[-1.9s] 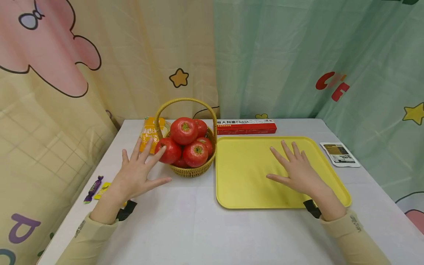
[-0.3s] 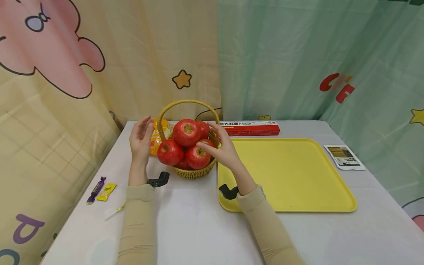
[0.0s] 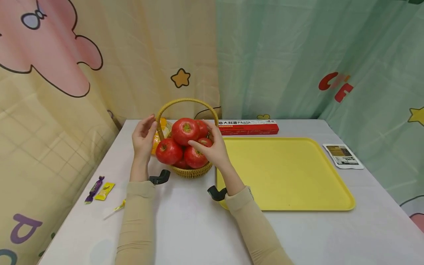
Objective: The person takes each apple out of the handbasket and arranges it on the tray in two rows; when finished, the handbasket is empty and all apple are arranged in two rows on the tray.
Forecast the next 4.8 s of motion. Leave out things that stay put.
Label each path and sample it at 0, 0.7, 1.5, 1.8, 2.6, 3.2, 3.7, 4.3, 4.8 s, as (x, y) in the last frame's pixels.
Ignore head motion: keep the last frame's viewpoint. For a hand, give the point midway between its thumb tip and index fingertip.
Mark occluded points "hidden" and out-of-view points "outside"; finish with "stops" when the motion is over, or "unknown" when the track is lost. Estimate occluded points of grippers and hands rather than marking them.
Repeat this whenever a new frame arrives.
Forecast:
red apple: (185, 131) (185, 132) (185, 132) (186, 132) (188, 133) (221, 123) (233, 134) (231, 140) (231, 141)
right hand: (195, 130) (188, 131) (186, 130) (186, 131) (189, 131) (223, 125) (234, 133) (232, 138) (228, 130)

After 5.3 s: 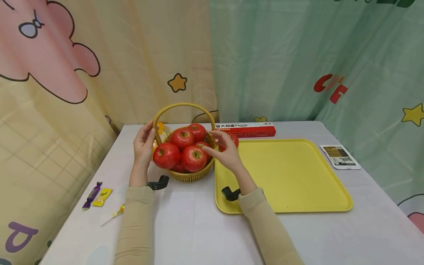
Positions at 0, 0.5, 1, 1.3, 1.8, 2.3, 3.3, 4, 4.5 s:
red apple: (194, 158) (194, 158) (194, 158) (194, 158) (194, 158) (194, 158) (198, 156) (252, 141) (255, 142)
right hand: (206, 140) (199, 146) (195, 151) (193, 152) (192, 153) (190, 156) (194, 154) (250, 136) (252, 137)

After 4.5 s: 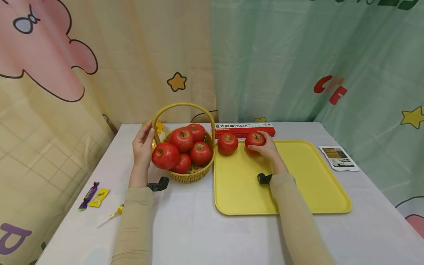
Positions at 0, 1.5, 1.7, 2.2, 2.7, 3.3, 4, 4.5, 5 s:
right hand: (252, 138) (183, 136) (174, 142) (165, 150) (162, 153) (161, 156) stops

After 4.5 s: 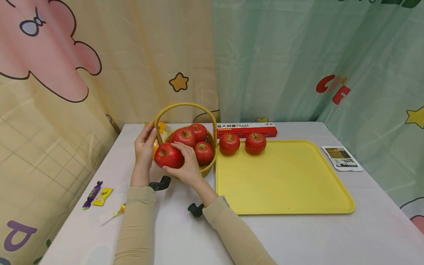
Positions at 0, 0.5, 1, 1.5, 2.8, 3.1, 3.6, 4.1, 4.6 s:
red apple: (169, 157) (169, 158) (171, 159) (175, 160) (205, 164) (246, 154) (283, 144) stops
right hand: (165, 155) (165, 157) (168, 158) (172, 159) (206, 160) (246, 152) (284, 140) (284, 140) (285, 136)

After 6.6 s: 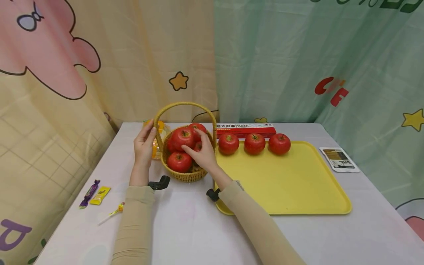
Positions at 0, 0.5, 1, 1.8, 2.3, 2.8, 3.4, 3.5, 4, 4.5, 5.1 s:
red apple: (184, 139) (184, 139) (184, 139) (184, 139) (184, 139) (186, 140) (187, 142) (187, 142) (195, 153) (239, 150) (300, 134)
right hand: (186, 137) (184, 136) (183, 136) (182, 137) (182, 137) (183, 138) (183, 140) (184, 140) (192, 152) (238, 149) (302, 130)

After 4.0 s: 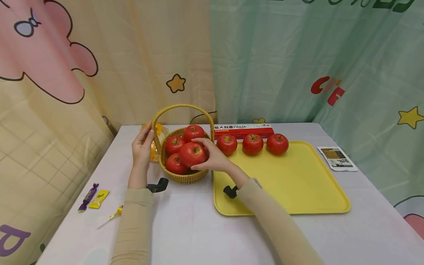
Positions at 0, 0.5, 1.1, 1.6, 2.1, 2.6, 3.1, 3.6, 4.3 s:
red apple: (193, 155) (236, 150) (297, 134) (303, 141) stops
right hand: (190, 153) (235, 149) (299, 130) (304, 136) (304, 138) (306, 129) (282, 106) (227, 117) (190, 139)

